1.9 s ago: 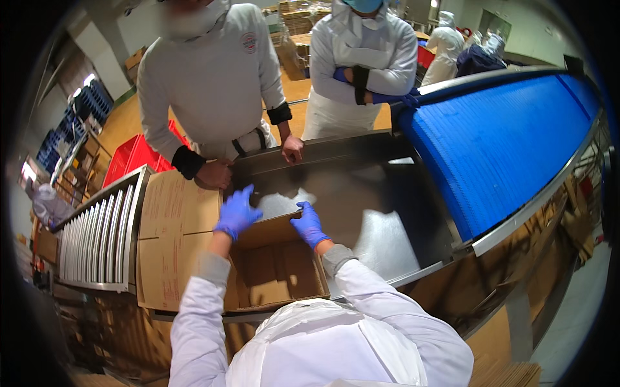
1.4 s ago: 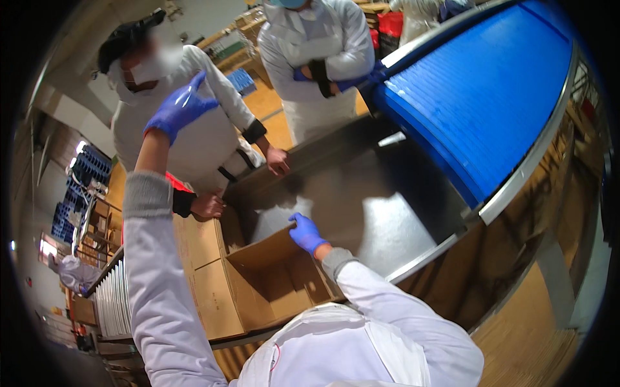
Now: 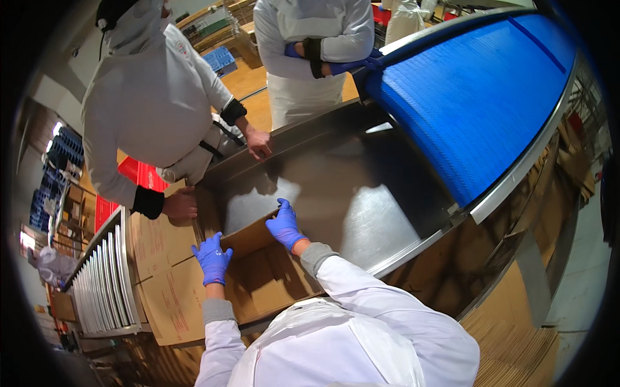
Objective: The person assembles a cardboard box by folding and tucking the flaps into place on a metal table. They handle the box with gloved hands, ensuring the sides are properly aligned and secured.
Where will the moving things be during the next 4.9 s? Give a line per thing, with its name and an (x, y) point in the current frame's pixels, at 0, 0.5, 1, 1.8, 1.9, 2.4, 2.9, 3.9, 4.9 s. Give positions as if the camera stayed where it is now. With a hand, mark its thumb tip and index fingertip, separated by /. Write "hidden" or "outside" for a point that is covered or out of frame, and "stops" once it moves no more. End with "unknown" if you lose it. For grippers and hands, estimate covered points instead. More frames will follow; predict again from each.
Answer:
open brown cardboard box: (266, 268) (268, 269) (273, 270) (257, 276) (257, 287) (263, 276) (267, 268) (264, 266) (273, 265)
left hand: (230, 252)/(218, 234) (229, 255)/(217, 239) (231, 254)/(220, 241) (93, 178)/(83, 171) (94, 169)/(91, 163) (274, 236)/(268, 217) (238, 278)/(219, 258) (238, 272)/(224, 258) (250, 275)/(238, 255)
right hand: (270, 220)/(278, 200) (274, 222)/(268, 207) (283, 220)/(272, 210) (272, 225)/(271, 209) (269, 227)/(268, 211) (275, 224)/(276, 208) (284, 221)/(281, 203) (302, 240)/(285, 213) (309, 236)/(304, 208)

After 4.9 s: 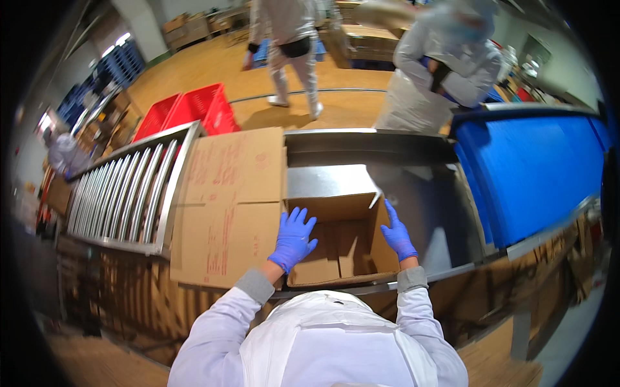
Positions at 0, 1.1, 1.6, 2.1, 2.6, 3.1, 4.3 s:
left hand: (313, 242)/(311, 219) (322, 216)/(315, 204) stops
right hand: (380, 227)/(387, 201) (388, 245)/(396, 244) (392, 247)/(402, 247) (389, 247)/(398, 247) (387, 249)/(394, 247) (389, 251)/(399, 247) (390, 255)/(398, 241)

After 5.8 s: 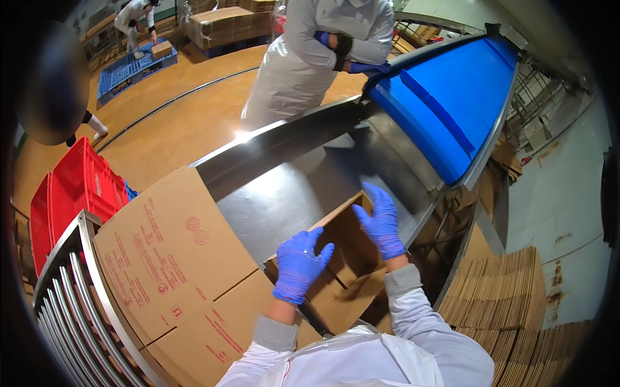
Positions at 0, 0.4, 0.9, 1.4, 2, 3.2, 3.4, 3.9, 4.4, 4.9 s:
open brown cardboard box: (334, 263) (333, 254) (338, 253) (353, 260) (351, 258) stops
left hand: (330, 245)/(323, 231) (296, 231)/(307, 226) (292, 232)/(305, 227) (292, 224)/(307, 224) (297, 227)/(310, 225) (290, 231)/(302, 227) stops
right hand: (349, 210)/(355, 190) (298, 212)/(301, 219) (289, 211)/(297, 220) (307, 226)/(305, 221) (303, 222)/(301, 218) (297, 229)/(297, 223) (300, 230)/(298, 223) (302, 227)/(299, 221) (297, 229)/(299, 219) (302, 229)/(298, 223)

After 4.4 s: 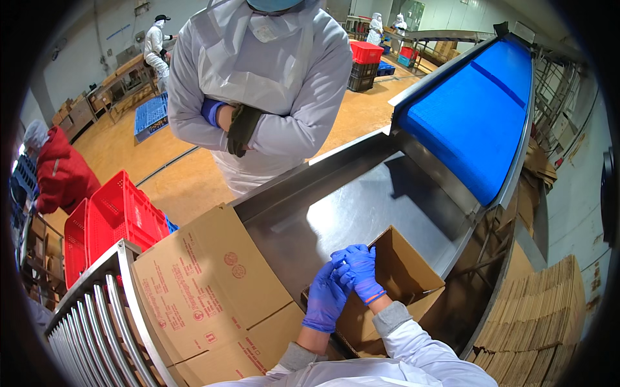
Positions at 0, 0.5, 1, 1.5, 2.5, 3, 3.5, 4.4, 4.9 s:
open brown cardboard box: (384, 288) (383, 290) (382, 291) (379, 292) (362, 287) (360, 292) (360, 294) (361, 286) (364, 284)
left hand: (327, 266)/(338, 262) (325, 265)/(337, 261) (327, 265)/(337, 260) (325, 268)/(339, 262) (334, 308)/(326, 299) (331, 304)/(324, 299) (372, 332)/(364, 328) (367, 331)/(356, 323) (369, 327)/(360, 321)
right hand: (332, 264)/(335, 254) (336, 263)/(333, 258) (334, 265)/(333, 258) (331, 265)/(335, 258) (405, 266)/(415, 255) (399, 266)/(410, 263) (405, 265)/(409, 260) (402, 255)/(409, 255) (407, 258)/(414, 253)

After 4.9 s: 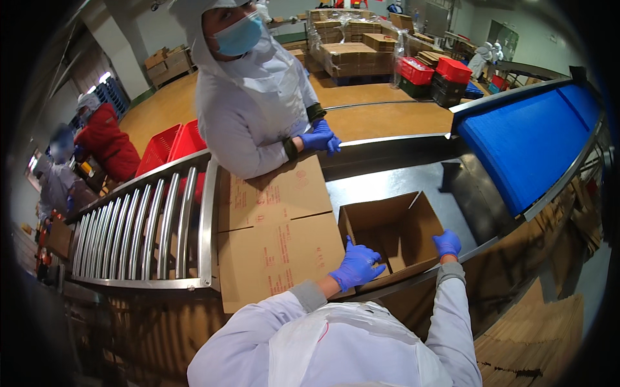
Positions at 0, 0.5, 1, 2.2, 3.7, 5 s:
left hand: (381, 267)/(376, 261) (381, 266)/(377, 262) (381, 266)/(376, 262) (381, 266)/(375, 262) (378, 272)/(372, 264) (301, 168)/(287, 166)

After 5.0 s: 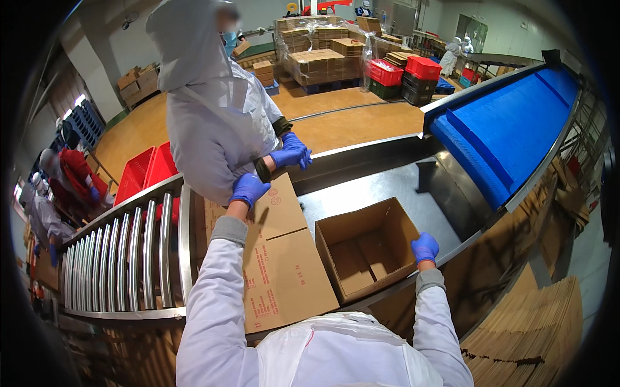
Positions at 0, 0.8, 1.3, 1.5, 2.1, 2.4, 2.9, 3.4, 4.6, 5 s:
left hand: (272, 186)/(259, 184) (335, 301)/(333, 280) (339, 301)/(335, 283) (358, 295)/(353, 277) (367, 294)/(359, 280) (369, 294)/(360, 281) (363, 281)/(345, 277) (366, 280)/(350, 277) (370, 271)/(359, 268) (343, 274)/(337, 251)
right hand: (414, 241)/(417, 239) (412, 241)/(419, 239) (409, 234)/(418, 241) (408, 234)/(417, 242) (412, 239)/(422, 244) (416, 240)/(425, 241) (413, 239)/(421, 243) (416, 240)/(424, 241) (384, 218)/(376, 208) (352, 220)/(354, 214)

